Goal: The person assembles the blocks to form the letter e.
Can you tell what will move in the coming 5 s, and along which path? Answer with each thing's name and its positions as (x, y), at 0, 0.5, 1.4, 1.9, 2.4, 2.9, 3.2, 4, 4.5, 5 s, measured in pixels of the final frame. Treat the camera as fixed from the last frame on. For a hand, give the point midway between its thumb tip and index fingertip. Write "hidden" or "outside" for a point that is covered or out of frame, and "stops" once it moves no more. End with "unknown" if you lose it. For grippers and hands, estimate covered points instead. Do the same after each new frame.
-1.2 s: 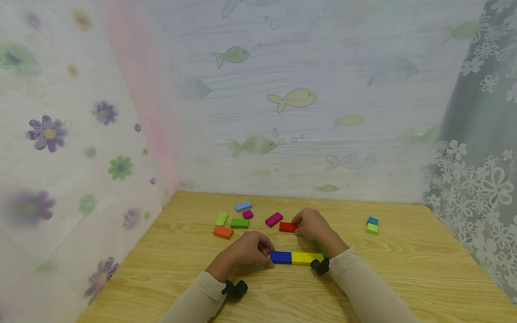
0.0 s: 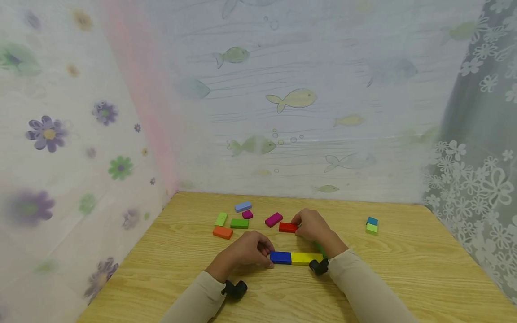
right hand: (292, 228) (292, 229) (294, 228) (300, 229) (310, 233) stops

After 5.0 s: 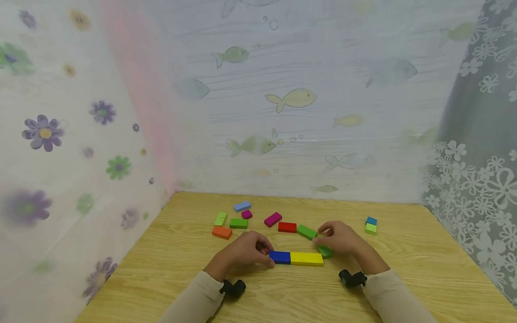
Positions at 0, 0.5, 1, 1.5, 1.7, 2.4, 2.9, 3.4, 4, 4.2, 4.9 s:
long magenta block: (273, 219) (273, 219) (273, 219) (273, 219) (273, 219) (273, 219) (272, 212) (272, 214) (268, 223) (267, 226) (268, 232)
left hand: (271, 258) (272, 249) (268, 231) (266, 219) (267, 219) (268, 223) (267, 217) (266, 219) (262, 227) (261, 230) (261, 235)

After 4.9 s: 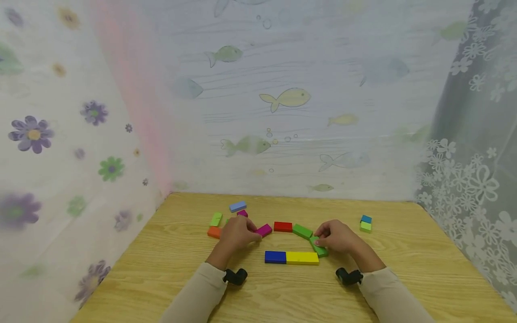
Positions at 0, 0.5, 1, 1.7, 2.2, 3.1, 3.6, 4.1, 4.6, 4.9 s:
left hand: (257, 235) (258, 234) (259, 232) (259, 232) (259, 232) (259, 228) (243, 212) (234, 218) (236, 222) (237, 223)

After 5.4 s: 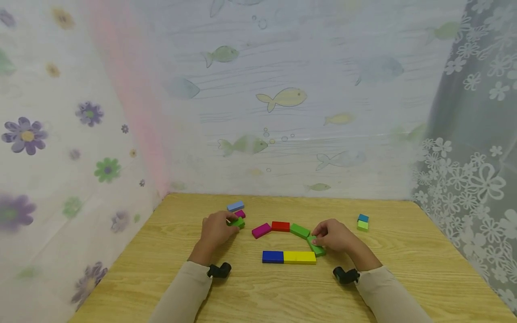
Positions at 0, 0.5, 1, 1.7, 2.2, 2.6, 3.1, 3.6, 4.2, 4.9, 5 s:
green rectangular block: (237, 223) (241, 225) (243, 233) (245, 238) (246, 243) stops
left hand: (237, 223) (242, 227) (244, 234) (245, 241) stops

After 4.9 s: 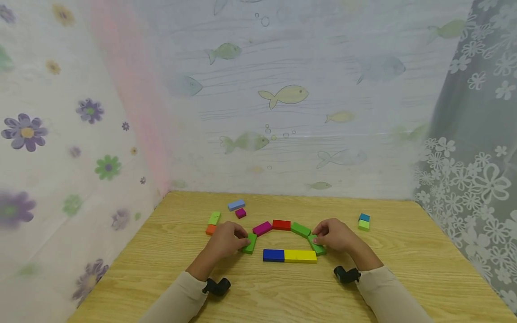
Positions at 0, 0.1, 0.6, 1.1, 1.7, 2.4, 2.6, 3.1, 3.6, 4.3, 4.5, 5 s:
small magenta square block: (241, 213) (241, 213) (241, 213) (241, 213) (241, 213) (241, 213) (241, 212) (242, 213) (242, 214) (249, 231) (252, 240) (255, 247)
left hand: (247, 240) (247, 240) (247, 240) (246, 236) (241, 222) (241, 212) (240, 213) (240, 214) (241, 215) (247, 234) (250, 240) (253, 249)

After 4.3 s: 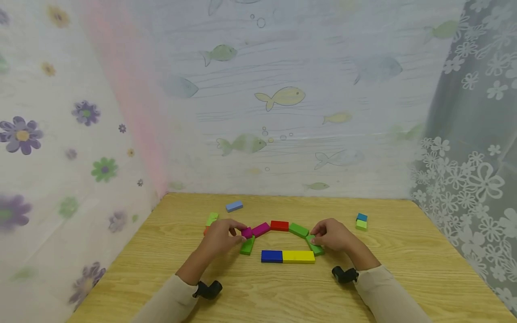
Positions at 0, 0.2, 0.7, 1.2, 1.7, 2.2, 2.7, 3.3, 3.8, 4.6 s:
small magenta square block: (247, 232) (250, 241) (252, 248) (255, 254) (256, 256) (256, 256) (255, 256) (256, 256) (256, 255) (253, 251)
left hand: (245, 235) (248, 241) (251, 250) (253, 255) (254, 256) (254, 257) (254, 257) (254, 257) (254, 257) (241, 239)

